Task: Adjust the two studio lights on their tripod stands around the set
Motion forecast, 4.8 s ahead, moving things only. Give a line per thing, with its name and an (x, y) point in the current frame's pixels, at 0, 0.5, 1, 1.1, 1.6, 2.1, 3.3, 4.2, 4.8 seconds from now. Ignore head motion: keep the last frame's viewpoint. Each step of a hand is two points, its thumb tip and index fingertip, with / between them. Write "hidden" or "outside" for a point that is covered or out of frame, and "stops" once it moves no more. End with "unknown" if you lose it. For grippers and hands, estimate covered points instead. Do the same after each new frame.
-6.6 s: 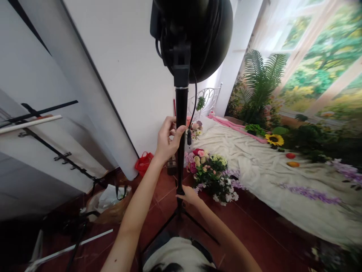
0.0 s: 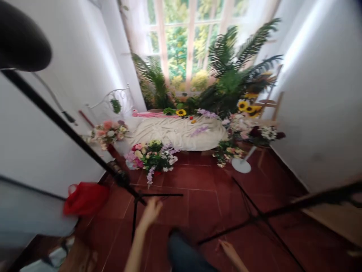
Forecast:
black and red ZHEYU studio light on tripod stand: (305, 202) (305, 202) (305, 202) outside outside (360, 96) (328, 117) (325, 157) (331, 162)

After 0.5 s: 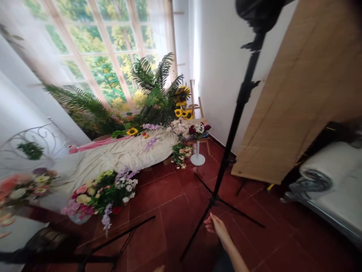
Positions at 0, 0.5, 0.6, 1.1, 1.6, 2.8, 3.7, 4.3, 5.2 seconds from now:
black and red ZHEYU studio light on tripod stand: (243, 98) (243, 98) (242, 92) (233, 93) (233, 93) (227, 107) (234, 130) stops
right hand: (207, 212)/(209, 221) (244, 155)/(241, 162) (242, 153)/(242, 159) (239, 155)/(247, 158) (240, 157)/(241, 159) (241, 162)/(240, 160) (242, 156)/(239, 162) (243, 156)/(242, 158) (243, 156)/(240, 154)

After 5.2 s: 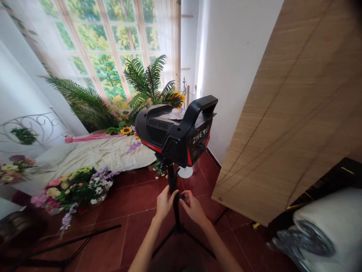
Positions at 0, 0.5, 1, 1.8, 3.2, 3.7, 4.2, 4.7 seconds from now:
black and red ZHEYU studio light on tripod stand: (171, 168) (170, 166) (163, 129) (160, 103) (161, 108) stops
left hand: (176, 191)/(175, 186) (175, 187)/(174, 184) (170, 157)/(170, 157) (167, 126)/(168, 126) (169, 129)/(168, 128) stops
right hand: (181, 199)/(182, 195) (181, 197)/(181, 197) (181, 197)/(182, 198) (184, 193)/(184, 204) unknown

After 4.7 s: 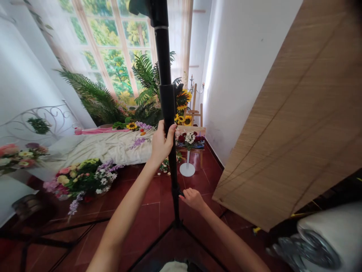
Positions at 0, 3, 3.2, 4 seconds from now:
round black studio lamp on tripod stand: (62, 244) outside outside outside
left hand: (175, 125)/(173, 126) outside outside outside
right hand: (180, 196)/(185, 198) outside outside outside

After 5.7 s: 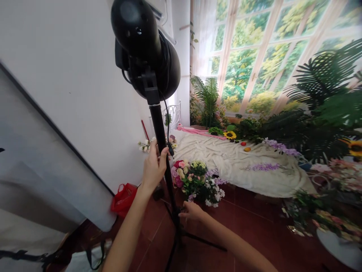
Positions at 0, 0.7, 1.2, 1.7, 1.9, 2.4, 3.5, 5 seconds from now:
round black studio lamp on tripod stand: (157, 121) (160, 121) (161, 124) (166, 156) (168, 164) (170, 180) (174, 195) (169, 167)
left hand: (167, 149)/(162, 139) (167, 148)/(164, 141) (168, 151)/(165, 144) (171, 175)/(169, 168) (172, 184)/(170, 178) (174, 202)/(174, 196) (175, 210)/(175, 205) (169, 183)/(170, 175)
right hand: (181, 215)/(184, 212) (181, 202)/(184, 211) (179, 206)/(182, 207) (179, 207)/(182, 203) (179, 210)/(182, 205) (179, 209)/(182, 204) (179, 208)/(182, 205) (170, 188)/(168, 180)

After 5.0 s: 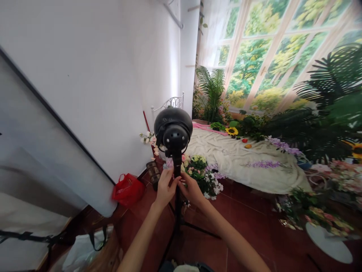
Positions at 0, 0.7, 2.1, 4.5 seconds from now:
round black studio lamp on tripod stand: (177, 160) (176, 122) stops
left hand: (178, 176)/(178, 169) (179, 141)/(180, 129) (180, 138)/(178, 125) (179, 139)/(178, 126)
right hand: (178, 182)/(175, 174) (176, 149)/(174, 142) (186, 198)/(186, 200) (186, 200)/(185, 202)

